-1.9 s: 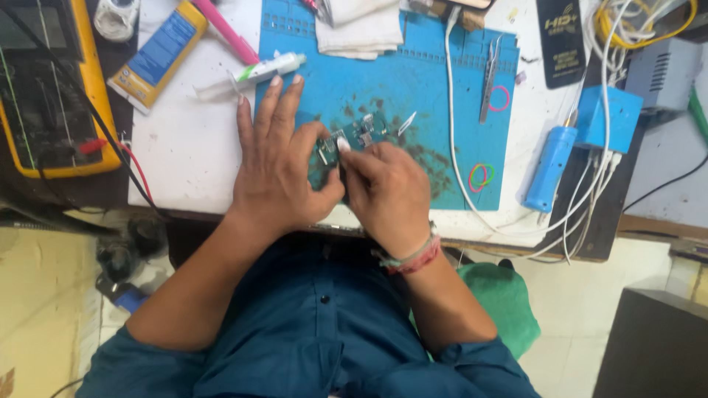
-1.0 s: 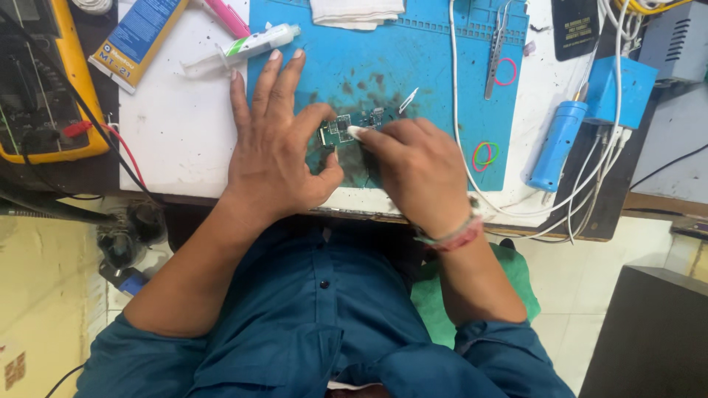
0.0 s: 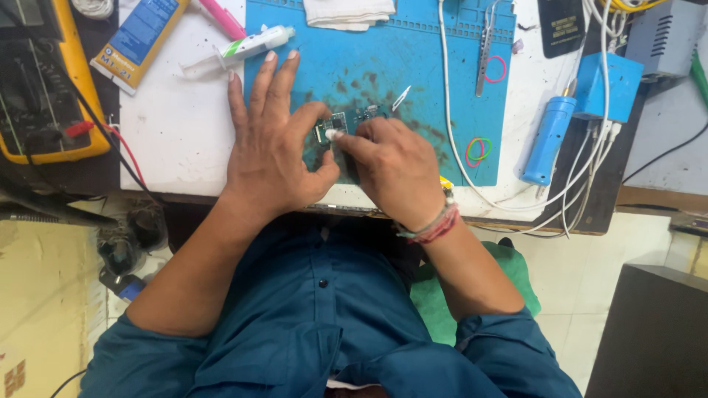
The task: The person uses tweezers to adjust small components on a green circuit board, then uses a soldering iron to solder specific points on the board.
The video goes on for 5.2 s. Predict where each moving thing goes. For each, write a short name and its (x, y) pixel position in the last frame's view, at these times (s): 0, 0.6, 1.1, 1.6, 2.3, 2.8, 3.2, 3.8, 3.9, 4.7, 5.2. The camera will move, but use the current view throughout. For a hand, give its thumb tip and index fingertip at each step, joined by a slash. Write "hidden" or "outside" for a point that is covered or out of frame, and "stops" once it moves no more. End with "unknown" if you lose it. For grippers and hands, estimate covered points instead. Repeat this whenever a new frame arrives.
yellow and white toothbrush: (392, 159) (448, 105) stops
metal tweezers: (485, 51) (486, 29) (512, 33) (424, 157) (381, 155) (379, 159) (367, 161) (363, 160) (364, 163) (382, 161) (401, 159)
left hand: (327, 159)/(321, 114) (327, 154)/(322, 114) (326, 157)/(321, 117) (324, 157)/(320, 119) (324, 161)/(318, 130) (325, 162)/(317, 129) (326, 161)/(317, 130) (326, 163)/(316, 130) (326, 162)/(316, 129) (337, 156)/(312, 133) (335, 170)/(329, 146)
right hand: (352, 153)/(336, 139) (479, 56)/(495, 42) (512, 52)/(510, 30) (403, 143)/(405, 135) (364, 156)/(368, 139) (363, 158)/(365, 146) (352, 161)/(355, 145) (349, 162)/(352, 145) (349, 162)/(352, 147) (366, 158)/(374, 143) (390, 160)/(398, 137)

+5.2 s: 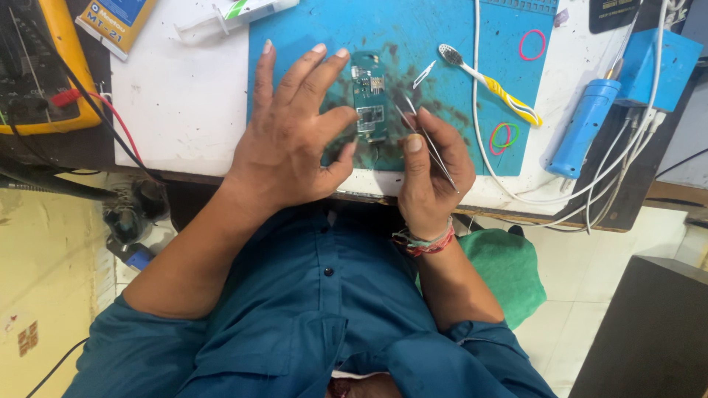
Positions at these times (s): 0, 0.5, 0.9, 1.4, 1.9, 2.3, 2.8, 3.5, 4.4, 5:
left hand: (351, 148)/(346, 120) (363, 156)/(353, 125) stops
right hand: (414, 139)/(425, 112) (406, 142)/(417, 133) (403, 140)/(415, 130) (403, 138)/(414, 130) (412, 135)/(424, 129) (415, 131)/(423, 121) (407, 125)/(416, 114) (409, 133)/(418, 122) (398, 134)/(407, 123) (401, 137)/(407, 128)

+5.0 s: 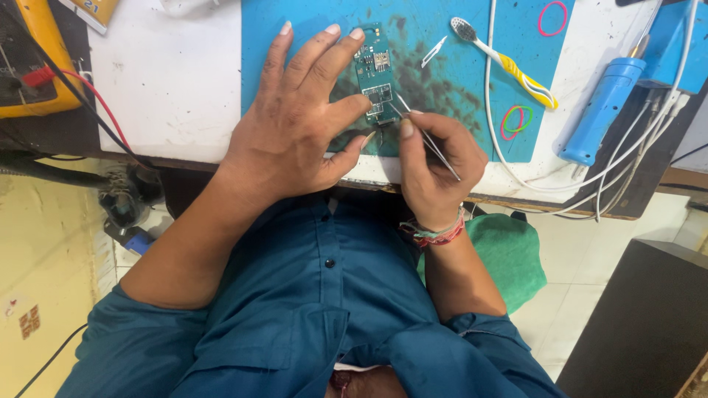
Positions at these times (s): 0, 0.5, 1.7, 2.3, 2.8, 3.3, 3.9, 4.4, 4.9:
green circuit board: (374, 74) (375, 85) (389, 82) (387, 85) (388, 79) (389, 79) (391, 76) (387, 76) (382, 95)
metal tweezers: (425, 137) (397, 146) (404, 152) (411, 151) (406, 145) (409, 142) (409, 140) (421, 152) (409, 165)
left hand: (365, 141)/(356, 109) (370, 144)/(343, 84) (358, 124)/(346, 85) (360, 127)/(351, 81) (360, 124)/(349, 79) (361, 121)/(350, 81) (361, 120)/(351, 82) (355, 117)/(351, 79) outside
right hand: (408, 124)/(415, 115) (379, 149)/(381, 119) (390, 146)/(397, 123) (393, 146)/(402, 122) (390, 138)/(397, 118) (395, 135)/(403, 116) (394, 133)/(402, 114) (413, 138)/(411, 126) (398, 150)/(399, 140)

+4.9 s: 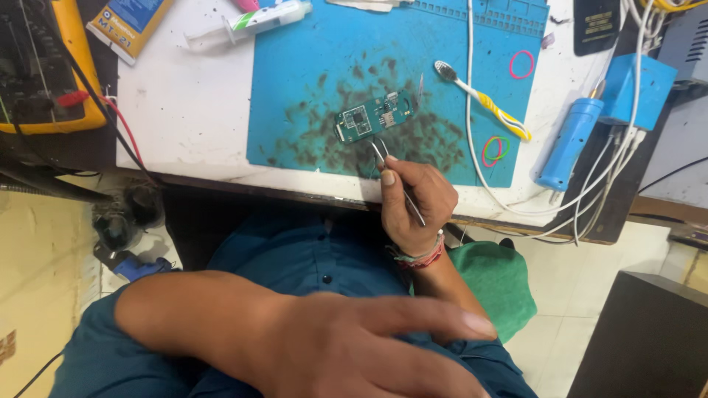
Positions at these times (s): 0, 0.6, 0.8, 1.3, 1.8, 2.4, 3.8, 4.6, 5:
metal tweezers: (398, 180) (397, 184) (393, 187) (400, 179) (380, 191) (394, 186) (394, 180) (392, 200) (395, 177)
left hand: outside outside outside (333, 158)/(325, 148) (343, 167)/(329, 167) (345, 165)/(338, 159) (346, 163)/(349, 143) (351, 167)/(351, 152) (350, 159)/(347, 140)
right hand: (388, 166)/(389, 157) (388, 170)/(389, 161) (385, 172)/(390, 162) (387, 168)/(399, 157) (370, 180)/(378, 170) (382, 173)/(390, 165) (380, 165)/(386, 158) (379, 182)/(387, 178) (380, 163)/(387, 158)

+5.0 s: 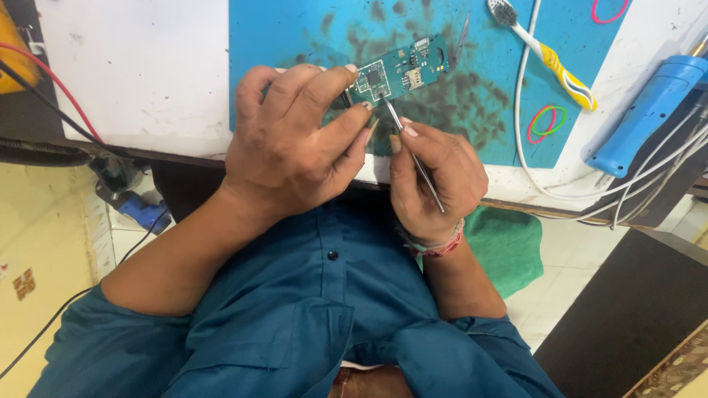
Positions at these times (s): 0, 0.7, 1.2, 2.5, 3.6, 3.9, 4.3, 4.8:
metal tweezers: (415, 156) (414, 158) (410, 174) (433, 153) (442, 150) (440, 151) (443, 153) (433, 141)
flux syringe with green and white label: hidden hidden hidden hidden (327, 100) (326, 102) (320, 95) (263, 39)
left hand: (360, 132)/(357, 108) (358, 130)/(356, 112) (357, 133)/(355, 110) (230, 5)/outside (350, 101)/(352, 74) (351, 100)/(354, 73) (335, 100)/(340, 76) (327, 100)/(325, 72)
right hand: (397, 136)/(406, 132) (397, 135)/(405, 131) (392, 149)/(400, 146) (419, 142)/(439, 129) (424, 135)/(440, 126) (422, 134)/(437, 128) (426, 139)/(442, 131) (415, 128)/(430, 119)

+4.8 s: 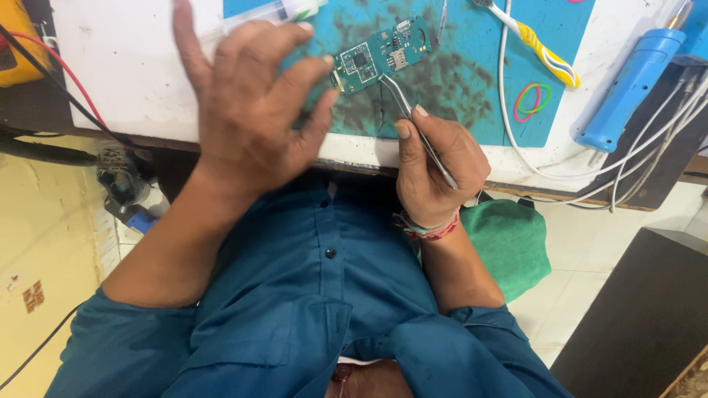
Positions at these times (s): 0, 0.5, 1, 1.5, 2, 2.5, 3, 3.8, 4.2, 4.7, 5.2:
metal tweezers: (421, 132) (406, 135) (402, 138) (405, 136) (405, 138) (400, 133) (402, 136) (404, 133) (402, 135) (400, 131) (404, 130)
left hand: (320, 95)/(317, 69) (337, 116)/(337, 94) stops
right hand: (405, 121)/(418, 110) (399, 129)/(408, 119) (391, 131)/(400, 122) (393, 129)/(400, 120) (391, 130)/(398, 122) (384, 130)/(392, 120) (390, 130)/(396, 122) (393, 124)/(400, 116) stops

